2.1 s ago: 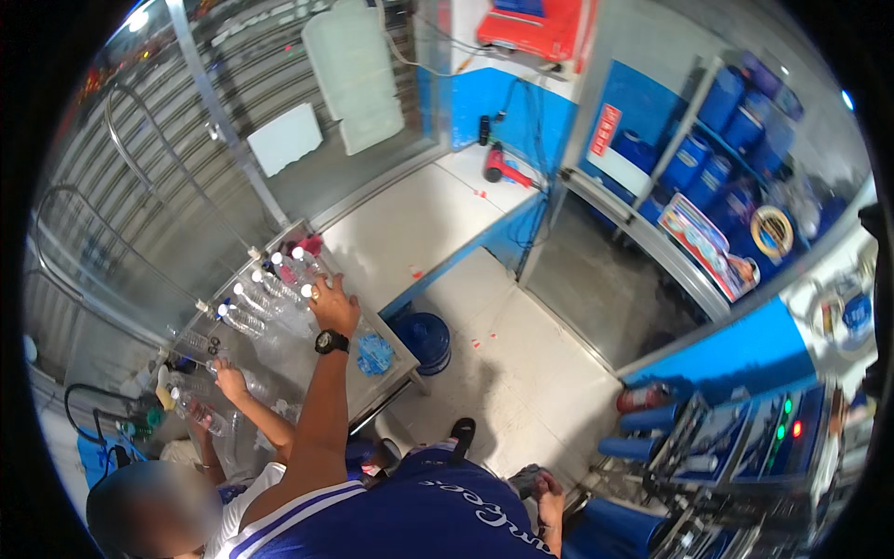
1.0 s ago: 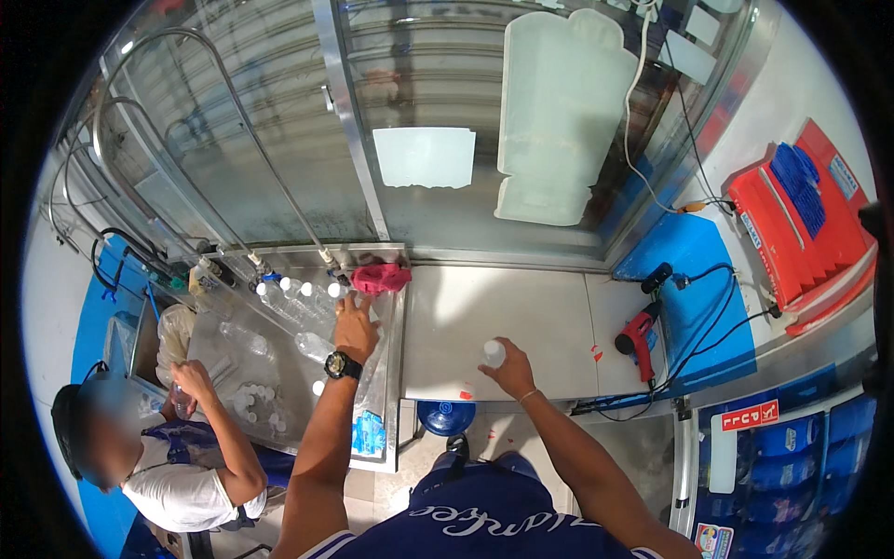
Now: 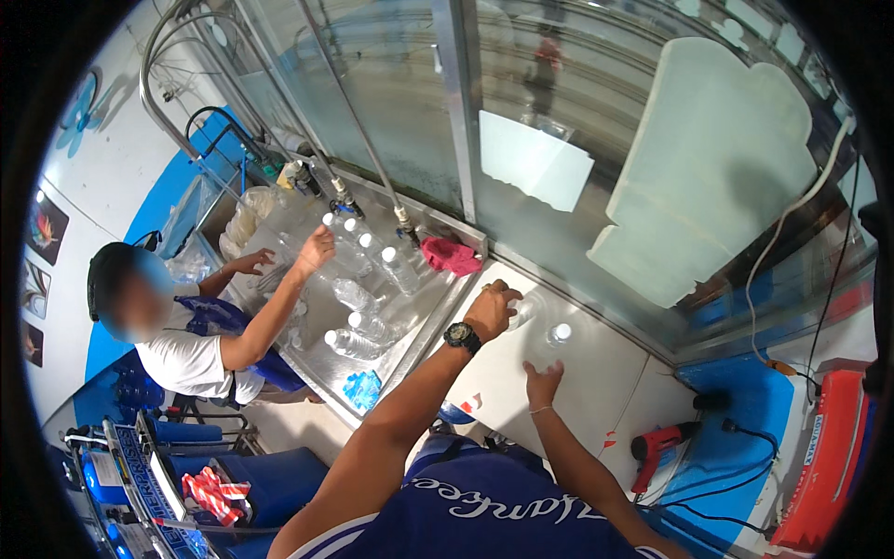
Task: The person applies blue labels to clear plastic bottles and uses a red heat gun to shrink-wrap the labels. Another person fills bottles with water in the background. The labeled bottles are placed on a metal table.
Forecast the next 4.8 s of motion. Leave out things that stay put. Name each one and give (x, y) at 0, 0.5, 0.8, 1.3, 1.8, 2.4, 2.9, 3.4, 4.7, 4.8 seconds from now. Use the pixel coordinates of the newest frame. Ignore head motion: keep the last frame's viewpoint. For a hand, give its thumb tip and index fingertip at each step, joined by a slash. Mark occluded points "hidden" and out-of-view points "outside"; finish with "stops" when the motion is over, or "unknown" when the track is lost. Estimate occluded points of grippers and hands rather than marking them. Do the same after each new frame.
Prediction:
clear plastic bottle with white cap: (400, 270) (400, 270) (422, 298) (574, 381) (581, 379) stops
clear plastic bottle with white cap: (352, 344) (352, 344) (354, 336) (500, 364) (528, 362) stops
clear plastic bottle with white cap: (372, 327) (372, 327) (363, 352) (478, 349) (499, 348) stops
clear plastic bottle with white cap: (358, 239) (358, 239) (358, 239) (358, 239) (358, 239) (358, 239) (358, 239) (345, 252) (528, 398) (531, 396)
clear plastic bottle with white cap: (342, 240) (342, 240) (342, 240) (342, 240) (342, 240) (342, 240) (342, 240) (317, 240) (509, 384) (513, 382)
clear plastic bottle with white cap: hidden hidden hidden (360, 244) (360, 244) (360, 244) (360, 244) (391, 278) (606, 356) (606, 354)
clear plastic bottle with white cap: hidden hidden hidden (383, 254) (383, 254) (383, 254) (370, 244) (392, 299) (611, 378) (608, 377)
left hand: (511, 313)/(518, 298) (367, 333)/(351, 309) (378, 331)/(367, 310) (510, 367)/(511, 344) (525, 371)/(531, 339) (415, 265)/(411, 268) (347, 252)/(341, 223) (342, 239)/(332, 235) (540, 399)/(524, 386) (540, 400)/(524, 384)
right hand: (520, 362)/(553, 356) (384, 276)/(379, 253) (424, 308)/(429, 291) (574, 377)/(585, 366) (573, 376)/(591, 362) (406, 278)/(415, 260) (353, 239)/(363, 220) (379, 279)/(399, 267) (603, 355)/(618, 340) (600, 354)/(615, 338)

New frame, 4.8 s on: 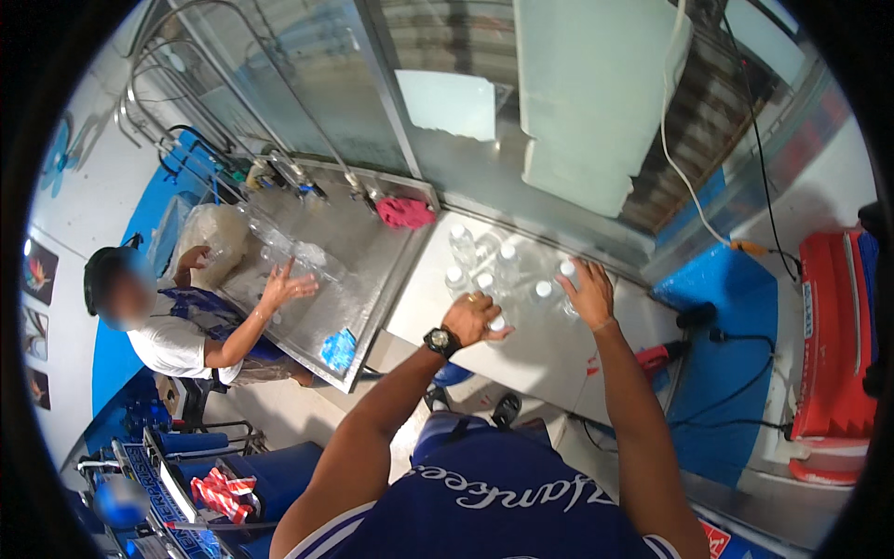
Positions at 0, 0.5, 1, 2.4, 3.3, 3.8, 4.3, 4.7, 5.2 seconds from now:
stack of blue labels: (338, 349) (338, 349) (345, 347) (429, 363) (484, 376) (445, 351) (578, 387) (581, 389) (401, 377)
blue label sleeve: hidden hidden hidden hidden (578, 350) (590, 290) stops
left hand: (507, 330)/(489, 317) (511, 344)/(490, 308) (352, 355)/(332, 337) (432, 361)/(447, 355) (499, 382)/(491, 375) (440, 355)/(442, 344) (568, 386)/(581, 372) (573, 385)/(576, 381) (410, 382)/(403, 375)
right hand: (560, 277)/(573, 259) (579, 286)/(596, 268) (535, 410)/(540, 406) (445, 377)/(468, 353) (578, 354)/(578, 351) (585, 291)/(593, 283) (586, 297)/(596, 291) (583, 301)/(593, 295) (579, 300)/(590, 298)

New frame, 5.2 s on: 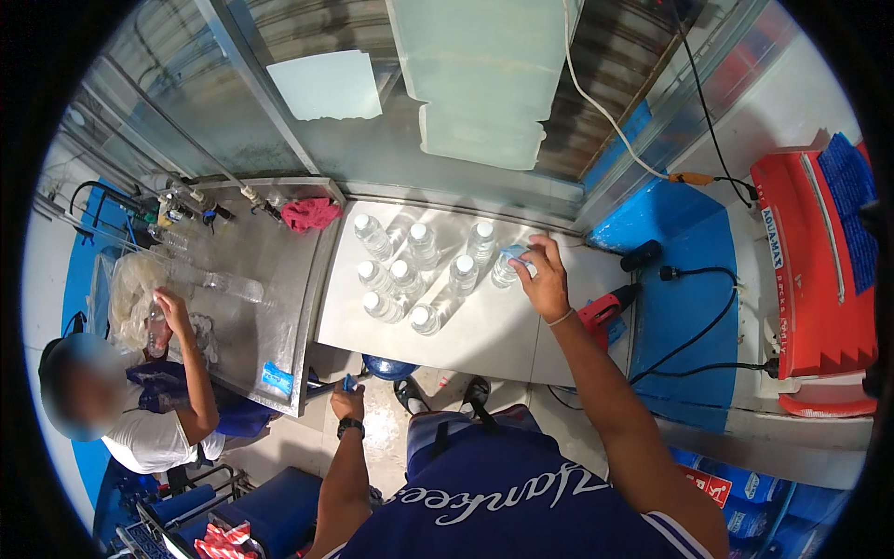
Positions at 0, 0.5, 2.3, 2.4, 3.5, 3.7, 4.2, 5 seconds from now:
clear plastic bottle with white cap: (426, 319) (426, 319) (426, 319) (426, 319) (426, 321) (425, 321) (470, 315) (534, 293)
stack of blue labels: (349, 384) (342, 396) (416, 365) (417, 360) (371, 377) (376, 373) (392, 374) (425, 343)
left hand: (360, 386)/(352, 381) (348, 397)/(340, 390) (434, 381)/(433, 371) (434, 380)/(434, 368) (386, 377)/(389, 384) (390, 372)/(393, 380) (403, 375)/(410, 367) (444, 356)/(441, 347)
right hand: (510, 265)/(521, 261) (503, 268)/(527, 230) (437, 382)/(438, 379) (439, 379)/(439, 377) (415, 333)/(440, 297) (414, 333)/(435, 302) (453, 323)/(479, 302) (445, 350)/(447, 344)

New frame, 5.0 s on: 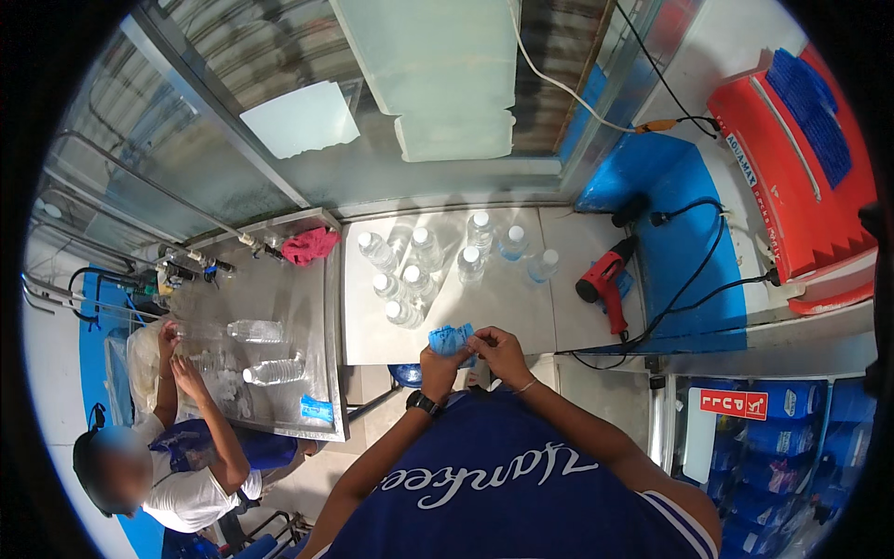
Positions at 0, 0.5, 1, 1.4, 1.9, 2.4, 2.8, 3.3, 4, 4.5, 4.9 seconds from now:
stack of blue labels: (450, 340) (456, 360) (456, 341) (441, 351) (443, 359) (446, 371) (435, 371) (428, 378) (426, 385) (428, 388) (427, 360)
blue label sleeve: hidden hidden hidden hidden hidden (473, 319) (469, 253) (467, 252) (467, 244) (469, 272) (469, 273)
left hand: (471, 347)/(465, 339) (467, 378)/(465, 349) (438, 363)/(437, 329) (451, 343)/(455, 333) (439, 347)/(449, 346) (448, 353)/(459, 353) (436, 349)/(447, 351) (429, 358)/(439, 360) (427, 364)/(436, 364) (428, 367)/(438, 366) (440, 359)/(442, 348)
right hand: (470, 342)/(471, 335) (464, 364)/(454, 330) (466, 339)/(469, 326) (457, 362)/(473, 336) (459, 354)/(462, 347) (496, 319)/(493, 315) (482, 268)/(486, 260) (484, 265)/(486, 257) (471, 262)/(476, 245) (466, 282)/(497, 245) (448, 351)/(448, 346)

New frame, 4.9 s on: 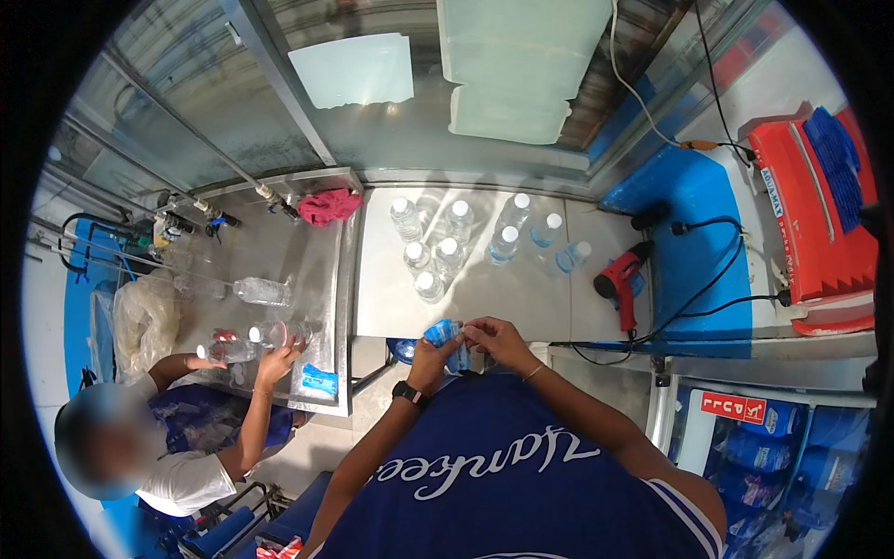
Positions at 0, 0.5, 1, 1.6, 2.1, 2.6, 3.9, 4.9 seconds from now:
clear plastic bottle with white cap: (460, 221) (460, 221) (460, 221) (460, 221) (460, 221) (460, 221) (456, 217) (492, 195)
clear plastic bottle with white cap: (514, 212) (514, 212) (514, 212) (514, 212) (507, 219) (522, 201) (524, 194) (524, 194)
stack of blue labels: (444, 337) (451, 340) (457, 341) (463, 354) (477, 338) (475, 315) (443, 342) (449, 320)
blue label sleeve: hidden hidden (518, 271) (512, 208) (505, 225) (520, 205) stops
blue label sleeve: hidden hidden hidden hidden hidden hidden (452, 209) (477, 200)
left hand: (459, 337)/(460, 326) (464, 335)/(462, 322) (456, 322)/(467, 317) (456, 333)/(461, 329) (478, 334)/(477, 318) (488, 311)/(484, 303) (454, 329)/(454, 329) (465, 318)/(459, 311)
right hand: (468, 330)/(466, 325) (467, 341)/(470, 335) (523, 274)/(527, 274) (516, 214)/(510, 196) (508, 214)/(504, 214) (516, 207)/(512, 183) (457, 218)/(456, 203) (484, 200)/(477, 175)

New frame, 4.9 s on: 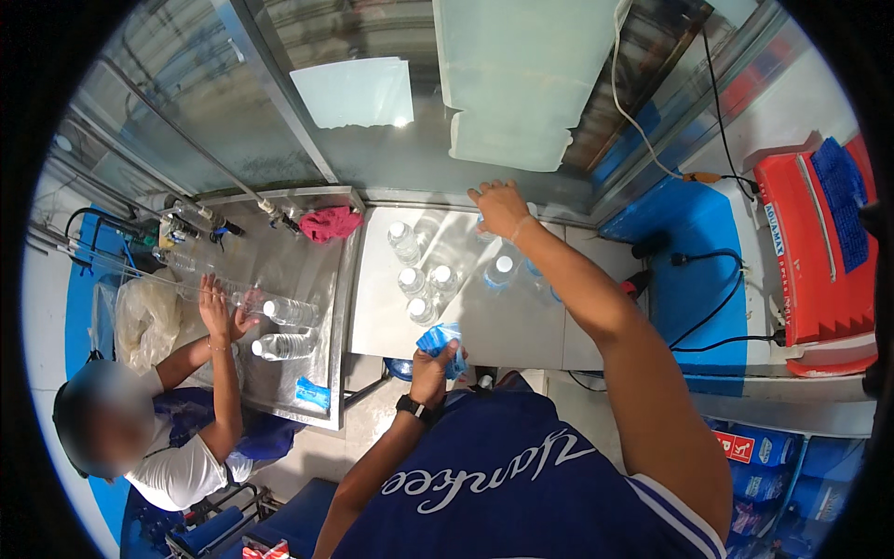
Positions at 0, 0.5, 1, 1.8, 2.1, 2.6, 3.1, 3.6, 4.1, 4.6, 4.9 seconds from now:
clear plastic bottle with white cap: (444, 284) (444, 284) (444, 284) (457, 250) (457, 240) stops
clear plastic bottle with white cap: (423, 312) (423, 312) (423, 312) (423, 312) (423, 312) (423, 312) (423, 312) (459, 308) (457, 306) (473, 308) (530, 307)
stack of blue labels: (441, 344) (450, 338) (430, 367) (430, 366) (425, 350) (422, 344) (404, 323) (445, 314) (429, 335) (414, 355) (425, 339)
blue label sleeve: hidden hidden (438, 277) (454, 253) (459, 244) stops
blue label sleeve: hidden hidden hidden hidden hidden hidden (461, 304) (479, 288) (457, 304) (470, 312) (526, 312)
left hand: (456, 343)/(451, 335) (463, 342)/(456, 328) (440, 354)/(442, 356) (436, 362)/(439, 352) (440, 351)/(435, 341) (445, 347)/(436, 338) (436, 326)/(408, 313) (475, 318)/(450, 303) (447, 341)/(440, 325) (422, 353)/(421, 341) (438, 338)/(435, 326)
right hand: (482, 225)/(477, 200) (470, 323)/(469, 326) (442, 283)/(443, 271) (456, 237)/(454, 237) (457, 259)/(458, 239) (447, 338)/(446, 342) (468, 296)/(474, 302) (478, 297)/(491, 293) (457, 312)/(461, 288) (462, 320)/(485, 284) (507, 316)/(542, 293)

